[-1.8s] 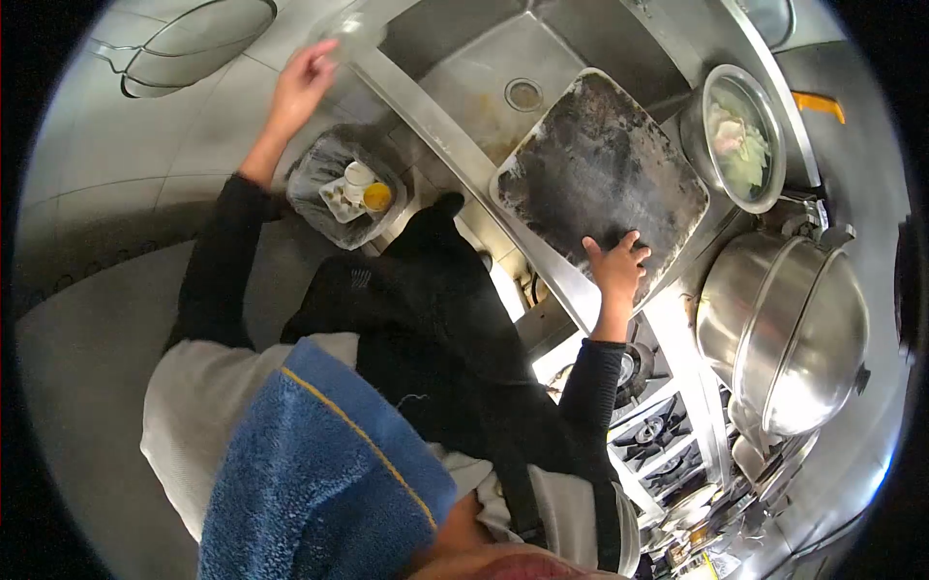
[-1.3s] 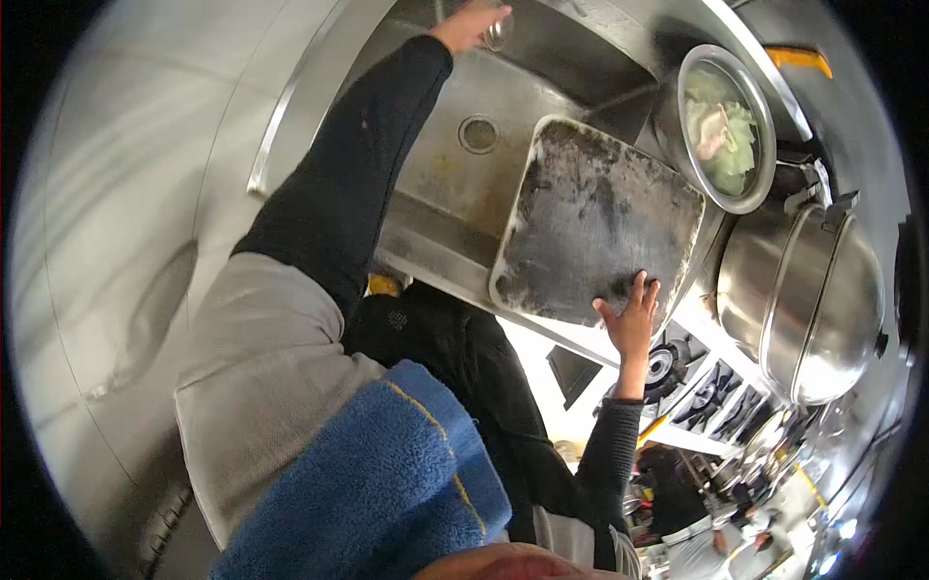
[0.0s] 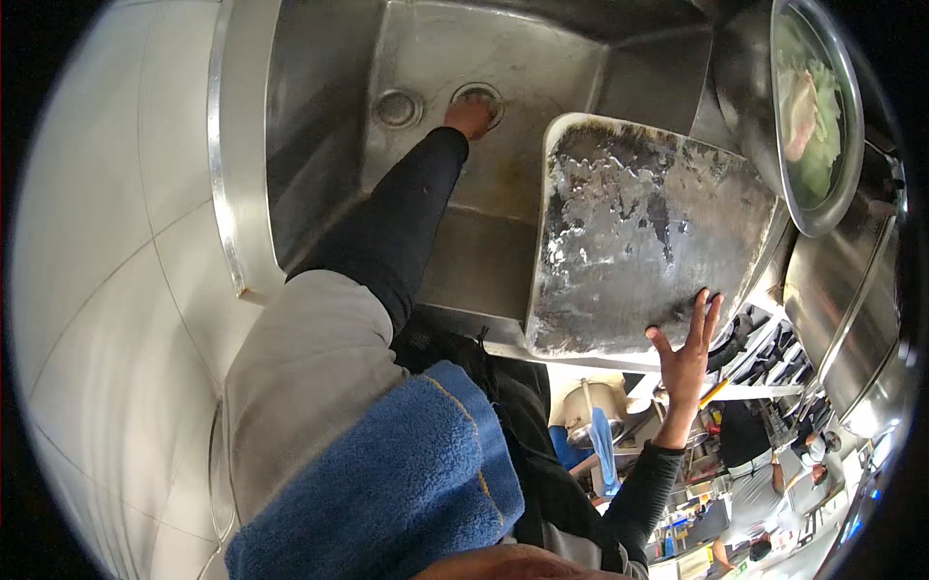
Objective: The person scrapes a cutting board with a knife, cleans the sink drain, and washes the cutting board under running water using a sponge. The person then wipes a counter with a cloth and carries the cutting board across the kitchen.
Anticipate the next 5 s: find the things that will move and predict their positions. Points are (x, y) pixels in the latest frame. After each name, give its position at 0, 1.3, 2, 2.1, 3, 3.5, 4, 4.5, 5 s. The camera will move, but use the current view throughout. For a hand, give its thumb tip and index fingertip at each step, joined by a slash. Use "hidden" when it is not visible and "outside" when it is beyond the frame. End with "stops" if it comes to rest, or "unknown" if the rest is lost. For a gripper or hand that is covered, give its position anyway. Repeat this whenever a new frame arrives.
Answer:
white cutting board with one blackened side: hidden (644, 239) (647, 229) (645, 227) (660, 281) (599, 432) (449, 134) (483, 110) (500, 131)
round metal drain strainer: (396, 109) (396, 109) (482, 123) (486, 135) hidden hidden hidden hidden hidden
left hand: (486, 116)/(486, 106) (437, 158)/(442, 168) (468, 100)/(468, 105) (425, 110)/(422, 127) (542, 293)/(505, 246) (434, 416)/(391, 375) (443, 116)/(461, 75) (457, 39)/(455, 21) (425, 105)/(423, 90)

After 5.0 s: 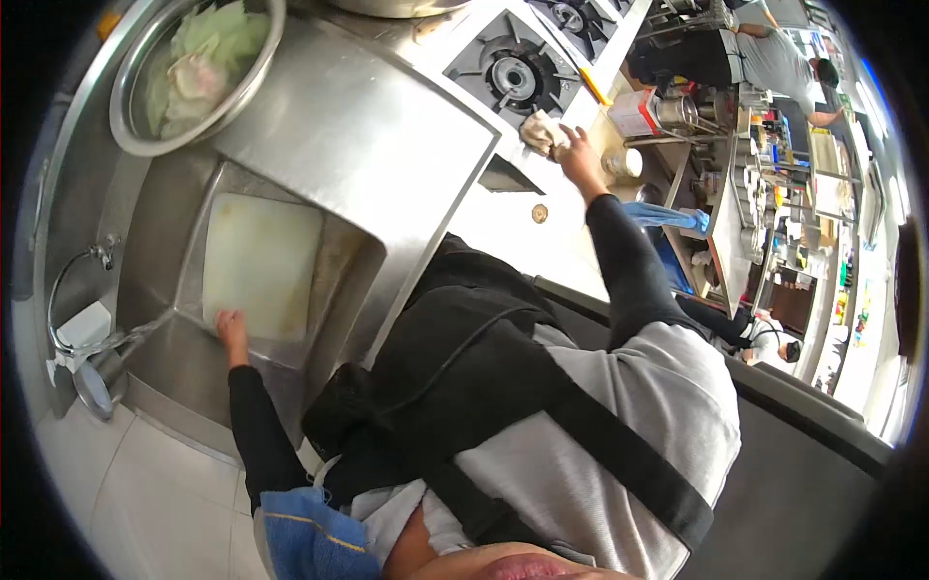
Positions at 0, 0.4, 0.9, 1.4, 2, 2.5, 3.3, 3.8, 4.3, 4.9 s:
beige wiping cloth: (543, 133) (582, 99) (560, 121) (539, 58) (448, 121) (267, 192) (310, 54) (262, 133) (345, 308) (345, 124)
left hand: (239, 311)/(232, 308) (269, 401)/(254, 395) (312, 357)/(286, 353) (328, 397)/(311, 398) (455, 188)/(431, 154) (177, 194)/(181, 195) (246, 243)/(258, 245) (297, 127)/(278, 118) (377, 332)/(367, 327) (192, 279)/(178, 265)
right hand: (556, 149)/(554, 134) (581, 105)/(585, 97) (577, 123)/(581, 110) (549, 60)/(549, 58) (449, 174)/(440, 129) (255, 235)/(235, 238) (281, 95)/(275, 81) (423, 101)/(414, 96) (462, 140)/(459, 138) (366, 158)/(340, 125)

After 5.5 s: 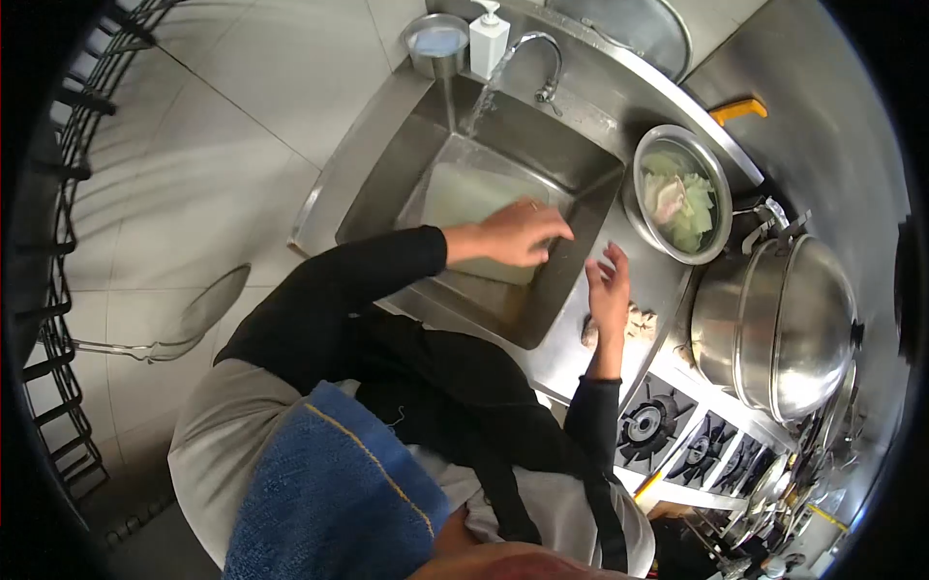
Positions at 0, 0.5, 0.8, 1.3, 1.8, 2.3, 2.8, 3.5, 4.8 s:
light blue sponge: (437, 42) (434, 41) (432, 40) (429, 39) (436, 150) (443, 229) (452, 234) (491, 185) (499, 315)
curved chrome faucet spout: (537, 36) (549, 57) (558, 74) (532, 73) stops
left hand: (549, 243)/(566, 219) (436, 234)/(448, 203) (383, 237)/(375, 205) (348, 229)/(331, 198) (345, 226)/(334, 193) (362, 206)/(354, 172) stops
right hand: (590, 262)/(610, 244) (525, 40)/(529, 30) (601, 75)/(587, 75) (440, 41)/(440, 43) (437, 58)/(445, 40) (446, 238)/(444, 227) (462, 244)/(453, 231) (488, 193)/(497, 179) (511, 307)/(509, 297)

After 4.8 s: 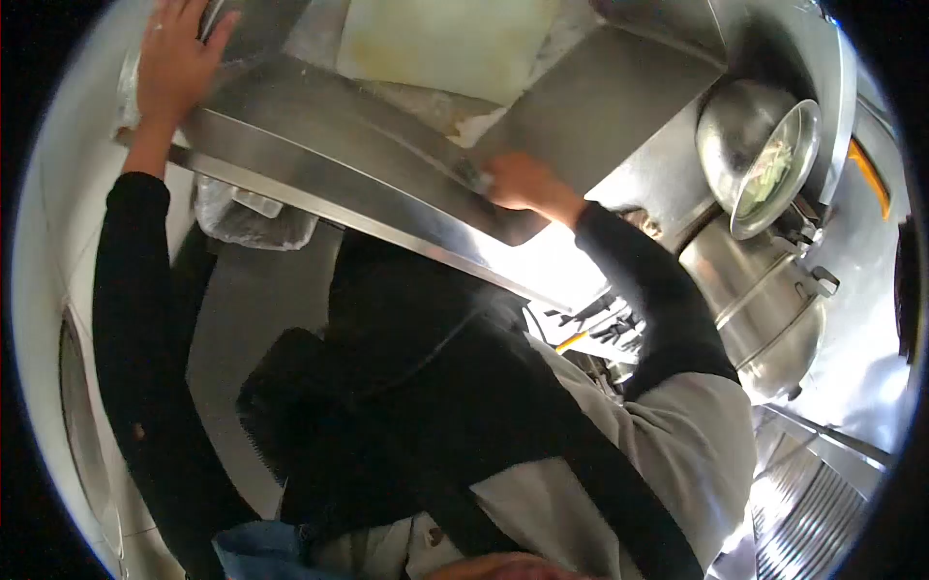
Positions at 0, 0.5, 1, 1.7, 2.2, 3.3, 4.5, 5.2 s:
light blue sponge: (475, 177) (573, 139) (589, 43) outside outside outside (533, 43) outside
right hand: (495, 168)/(490, 145) (588, 123)/(590, 114) (573, 65)/(580, 62) outside outside outside (526, 49)/(540, 39) outside

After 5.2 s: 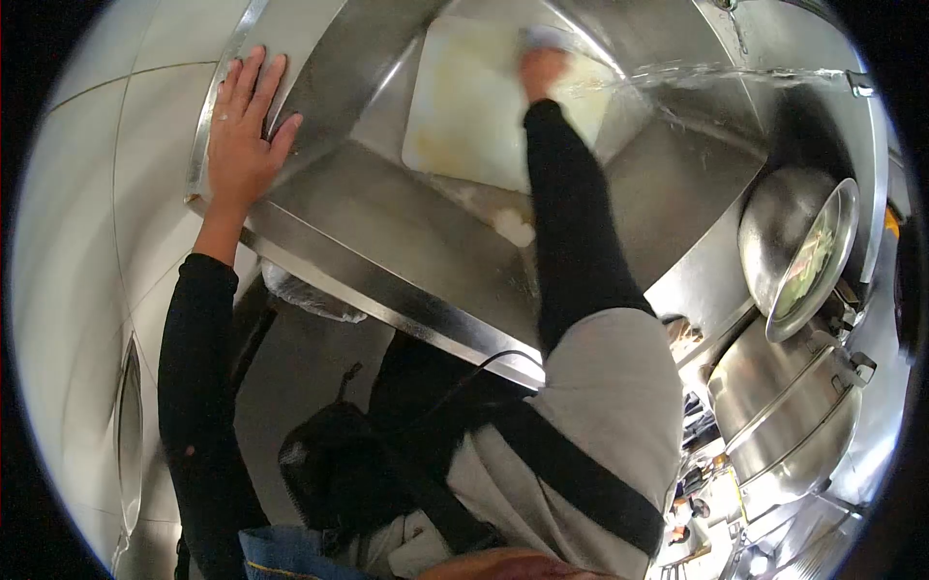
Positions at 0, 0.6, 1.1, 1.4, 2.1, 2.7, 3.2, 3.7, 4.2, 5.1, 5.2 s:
white cutting board with one blackened side: (501, 104) (501, 104) (501, 104) (501, 104) (508, 113) (492, 133) (488, 122) (498, 112) (488, 137) (558, 89) (550, 93)
light blue sponge: (544, 41) (572, 70) (686, 172) (670, 278) (674, 266) (674, 268) (675, 268) (678, 267) (679, 268) stops
left hand: (293, 110)/(285, 56) (293, 116)/(285, 59) (747, 100)/(734, 74) (723, 69)/(719, 63) (480, 69)/(488, 21) (493, 81)/(509, 28) (496, 67)/(496, 28) (521, 60)/(531, 23) (541, 86)/(533, 61) (583, 143)/(612, 129) (560, 142)/(590, 133)
right hand: (522, 56)/(532, 46) (564, 70)/(573, 69) (679, 171)/(687, 165) (656, 282)/(680, 283) (659, 269)/(683, 271) (658, 268)/(683, 270) (659, 271)/(684, 272) (661, 273)/(684, 274) (662, 274)/(686, 275) stops

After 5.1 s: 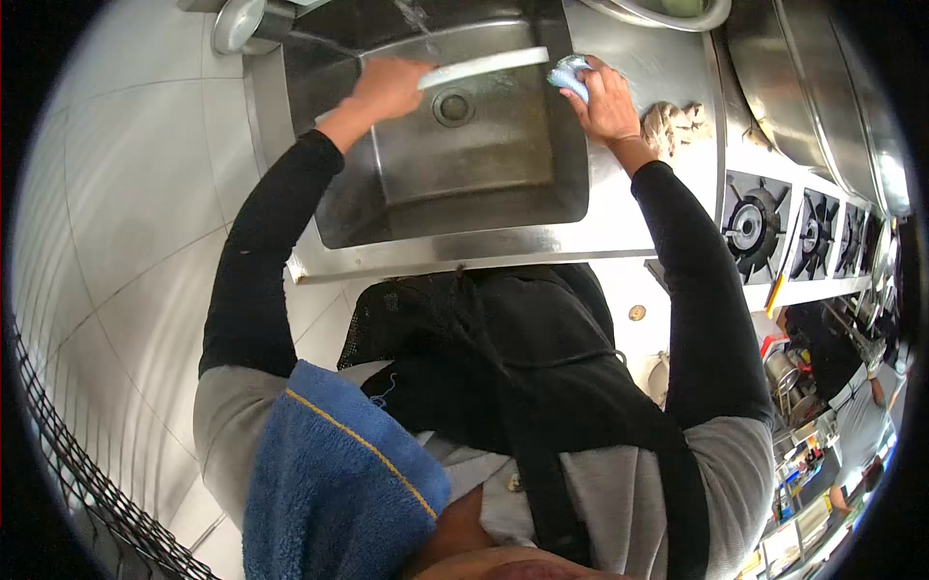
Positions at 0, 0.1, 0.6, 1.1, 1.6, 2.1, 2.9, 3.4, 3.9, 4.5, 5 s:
white cutting board with one blackened side: (443, 75) (447, 81) (456, 100) stops
beige wiping cloth: (675, 126) (675, 126) (675, 126) (675, 126) (675, 126) (675, 126) (675, 126) (675, 126) (675, 126) (695, 118) (685, 103)
light blue sponge: (569, 77) (570, 75) (569, 79) (503, 114) (466, 138) (503, 88) (386, 87) (439, 61) (433, 22) (422, 24) (233, 23)
left hand: (416, 93)/(427, 71) (422, 102)/(435, 82) (444, 146)/(467, 127) (310, 171)/(273, 148) (307, 175)/(273, 158) (307, 171)/(278, 153) (307, 174)/(280, 154) (306, 170)/(284, 153) (435, 8)/(428, 7) (432, 7)/(412, 14) (217, 29)/(222, 27)
right hand: (565, 93)/(581, 76) (565, 91)/(581, 74) (558, 96)/(579, 75) (394, 33)/(388, 22) (478, 136)/(467, 131) (507, 102)/(501, 98) (388, 97)/(396, 93) (448, 74)/(445, 71) (544, 80)/(538, 53) (666, 104)/(696, 85) (699, 102)/(710, 92)

